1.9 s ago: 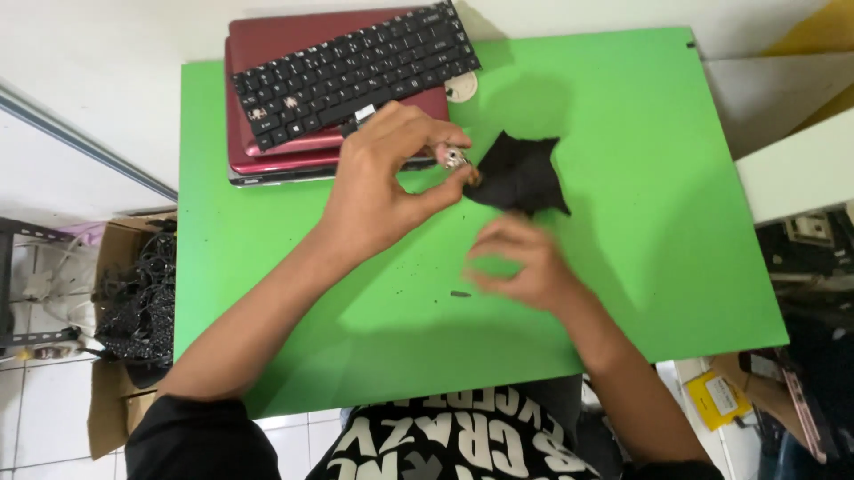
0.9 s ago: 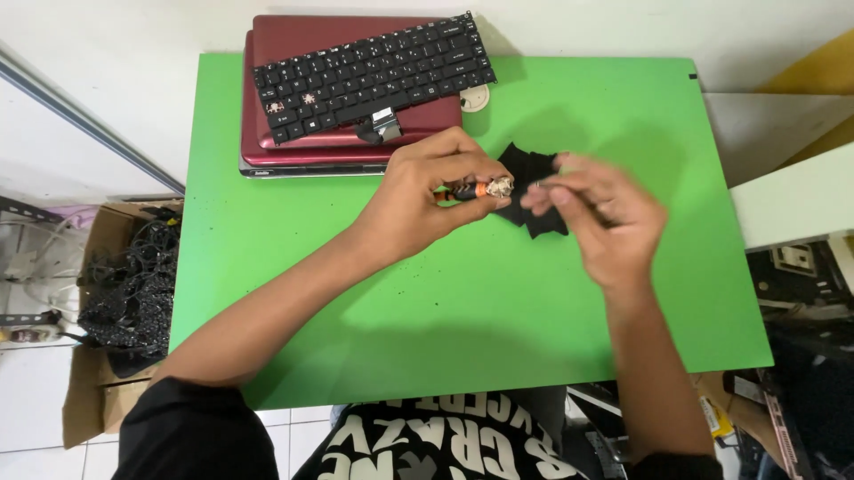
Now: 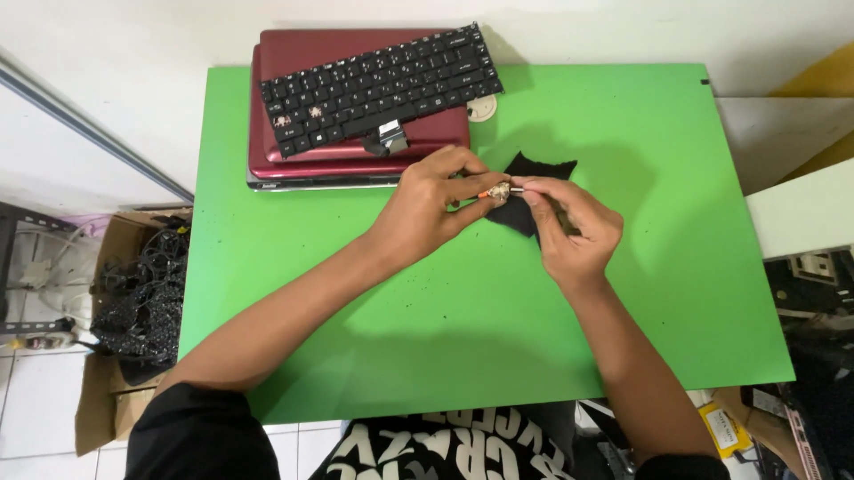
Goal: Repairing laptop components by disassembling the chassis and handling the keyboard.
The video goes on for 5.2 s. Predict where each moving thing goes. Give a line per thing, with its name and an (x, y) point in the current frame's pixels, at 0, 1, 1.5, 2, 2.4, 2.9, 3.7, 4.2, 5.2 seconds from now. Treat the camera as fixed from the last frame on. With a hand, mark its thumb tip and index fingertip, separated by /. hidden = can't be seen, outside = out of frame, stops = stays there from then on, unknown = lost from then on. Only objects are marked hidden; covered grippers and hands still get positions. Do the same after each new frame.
orange and black screwdriver: (483, 195) (481, 216) (504, 146) (469, 166) stops
small metal screwdriver bit: (515, 189) (477, 156) (496, 118) hidden hidden hidden hidden hidden hidden
black cloth: (531, 195) (531, 195) (531, 195) (553, 200) (553, 270) (585, 161) (640, 239) (592, 243) (607, 273)
left hand: (500, 199)/(508, 179) (495, 183)/(485, 160) (484, 205)/(473, 177) (479, 223)/(471, 206) (516, 256)/(522, 217) (503, 235)/(502, 197) (432, 237)/(443, 220) (422, 233)/(439, 216) (464, 227)/(491, 225)
right hand: (532, 188)/(528, 189) (490, 212)/(497, 167) (500, 153)/(507, 142) (516, 221)/(515, 198) (545, 252)/(551, 220) (576, 159)/(593, 140) (649, 247)/(645, 235) (614, 219)/(603, 188) (614, 267)/(607, 227)

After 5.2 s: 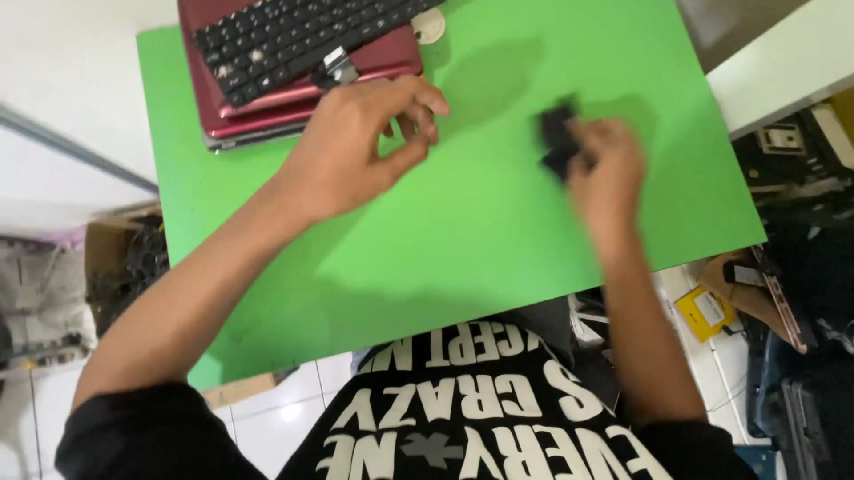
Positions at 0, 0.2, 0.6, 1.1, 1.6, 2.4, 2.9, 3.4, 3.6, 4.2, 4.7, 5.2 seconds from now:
black cloth: (559, 136) (460, 124) (384, 183) (294, 166) (230, 401) (182, 295) (77, 220) (360, 152) (292, 284) (687, 195) (702, 199) (548, 193)
left hand: (418, 125)/(443, 115) (420, 112)/(432, 103) (454, 87)/(466, 77) (352, 35)/(372, 23) (376, 62)/(386, 50) (150, 117)/(148, 110) (152, 136)/(158, 126) (266, 138)/(272, 130) (292, 144)/(294, 127) (366, 192)/(375, 187) (362, 192)/(373, 181) (361, 188)/(371, 181)
right hand: (584, 162)/(571, 122) (461, 144)/(451, 132) (272, 64)/(250, 24) (302, 158)/(304, 157) (287, 372)/(227, 393) (241, 278)/(202, 294) (213, 294)/(147, 324) (388, 154)/(382, 150) (334, 284)/(298, 272) (690, 221)/(703, 187) (682, 259)/(703, 214) (543, 215)/(514, 187)

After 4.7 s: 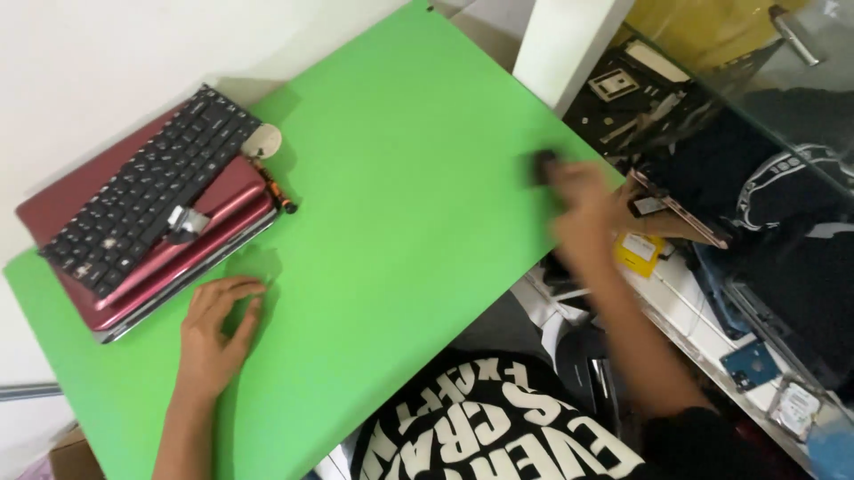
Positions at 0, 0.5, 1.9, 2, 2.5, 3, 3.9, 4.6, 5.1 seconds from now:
orange and black screwdriver: (272, 185) (272, 185) (272, 185) (272, 185) (272, 185) (272, 185) (272, 185) (380, 61) (317, 102)
black cloth: (543, 168) (407, 231) (287, 66) (264, 147) (351, 40) (426, 5) (271, 310) (407, 71) (377, 139)
left hand: (257, 304)/(263, 290) (258, 300)/(264, 289) (236, 303)/(242, 291) (235, 304)/(241, 293) (236, 304)/(243, 291) (242, 303)/(248, 290) (207, 301)/(211, 291) (211, 301)/(219, 291) (250, 279)/(254, 272)
right hand: (569, 218)/(561, 175) (434, 240)/(393, 231) (324, 79)/(295, 63) (281, 121)/(282, 126) (365, 59)/(369, 51) (426, 19)/(420, 23) (300, 288)/(281, 295) (424, 89)/(396, 60) (393, 143)/(371, 135)

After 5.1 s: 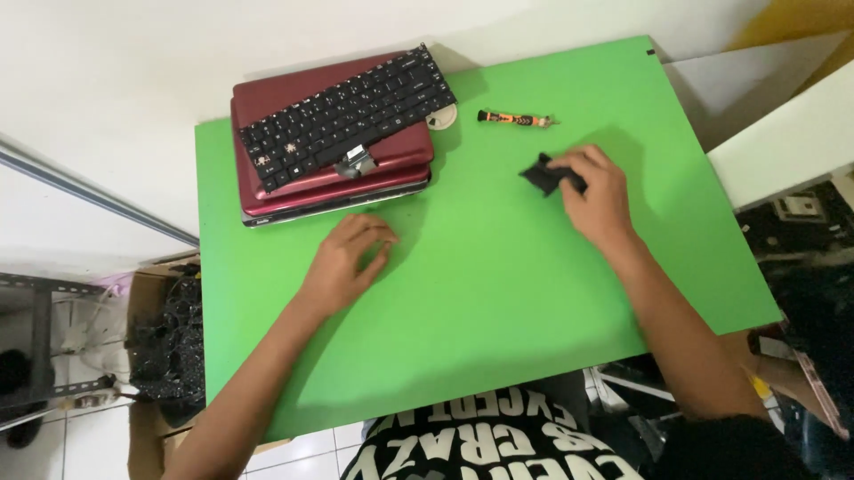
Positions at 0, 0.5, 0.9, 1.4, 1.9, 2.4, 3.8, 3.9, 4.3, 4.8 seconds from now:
orange and black screwdriver: (515, 119) (512, 124) (445, 137) (443, 150) (443, 150) (443, 150) (443, 150) (443, 150) (443, 150) (466, 153)
black cloth: (550, 176) (534, 208) (536, 197) (507, 227) (481, 203) (450, 209) (460, 97) (456, 92) stops
left hand: (390, 249)/(397, 244) (516, 127)/(517, 129) (466, 147)/(468, 146) (479, 218)/(475, 191) (448, 213)/(438, 200) (419, 206)/(415, 204) (300, 159)/(293, 130) stops
right hand: (561, 185)/(547, 171) (544, 218)/(530, 199) (540, 195)/(551, 176) (528, 198)/(538, 188) (494, 192)/(502, 187) (477, 202)/(481, 190) (470, 106)/(477, 81) (463, 103)/(467, 82) (454, 130)/(472, 133) (470, 164)/(482, 180)

